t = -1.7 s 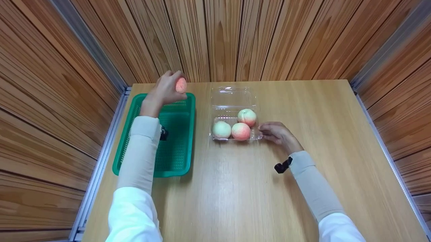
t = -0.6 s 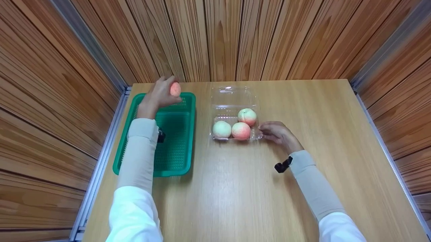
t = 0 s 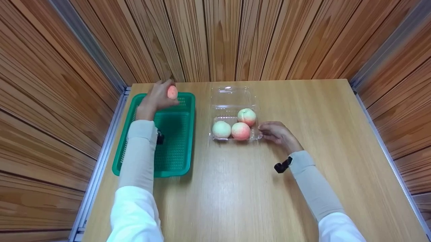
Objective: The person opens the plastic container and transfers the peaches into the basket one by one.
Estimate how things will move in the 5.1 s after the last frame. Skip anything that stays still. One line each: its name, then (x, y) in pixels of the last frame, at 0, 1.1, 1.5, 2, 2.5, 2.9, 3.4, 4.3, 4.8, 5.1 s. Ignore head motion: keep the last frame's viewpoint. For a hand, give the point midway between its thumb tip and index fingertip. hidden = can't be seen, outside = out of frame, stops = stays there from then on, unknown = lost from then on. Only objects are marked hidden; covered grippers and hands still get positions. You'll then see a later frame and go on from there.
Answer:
pink and pale yellow peach: (171, 93) (174, 99) (175, 101) (176, 104) (177, 108) (178, 110) (179, 113) (180, 118) (180, 121) (180, 122)
left hand: (179, 93) (182, 101) (183, 103) (183, 105) (185, 109) (185, 110) (186, 113) (187, 120) (187, 122) (187, 125)

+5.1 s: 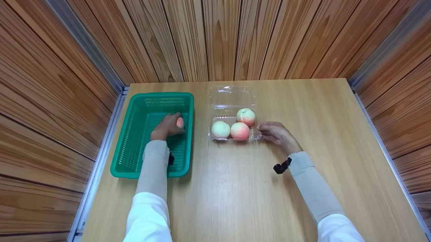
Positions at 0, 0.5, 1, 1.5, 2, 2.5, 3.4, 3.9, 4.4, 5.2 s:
pink and pale yellow peach: (179, 122) (180, 124) (179, 124) (179, 124) (178, 124) (177, 127) (168, 132) stops
left hand: (186, 125) (186, 125) (186, 125) (186, 124) (185, 123) (185, 122) (183, 118) (182, 115) (182, 112) (185, 108)

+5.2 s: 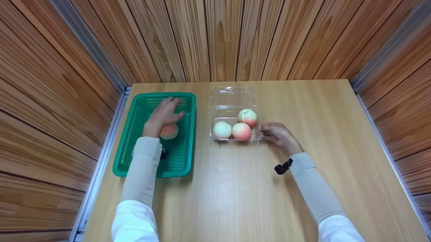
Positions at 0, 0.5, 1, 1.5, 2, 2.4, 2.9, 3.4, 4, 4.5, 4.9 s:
left hand: (186, 108) (189, 106) (194, 104) (198, 104) (202, 104) (206, 104) (211, 103) (214, 104) (220, 104) (228, 104) (233, 103)

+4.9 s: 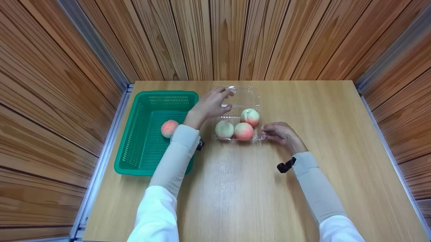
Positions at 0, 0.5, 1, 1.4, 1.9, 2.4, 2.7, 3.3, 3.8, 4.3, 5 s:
left hand: (236, 103) (241, 103) (246, 103) (250, 105) (254, 107) (257, 109) (259, 112) (261, 114) stops

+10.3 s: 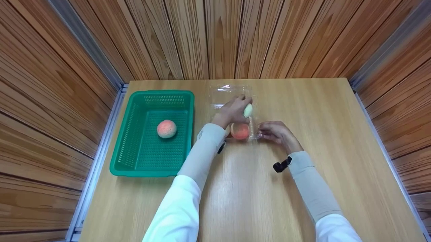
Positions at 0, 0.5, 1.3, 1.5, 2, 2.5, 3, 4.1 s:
pale green and pink peach: (247, 110) (247, 110) (246, 108) (246, 108) (245, 106) (243, 105) (241, 104) (237, 103)
left hand: (254, 113) (253, 113) (253, 112) (253, 111) (252, 110) (250, 109) (248, 108) (246, 105)

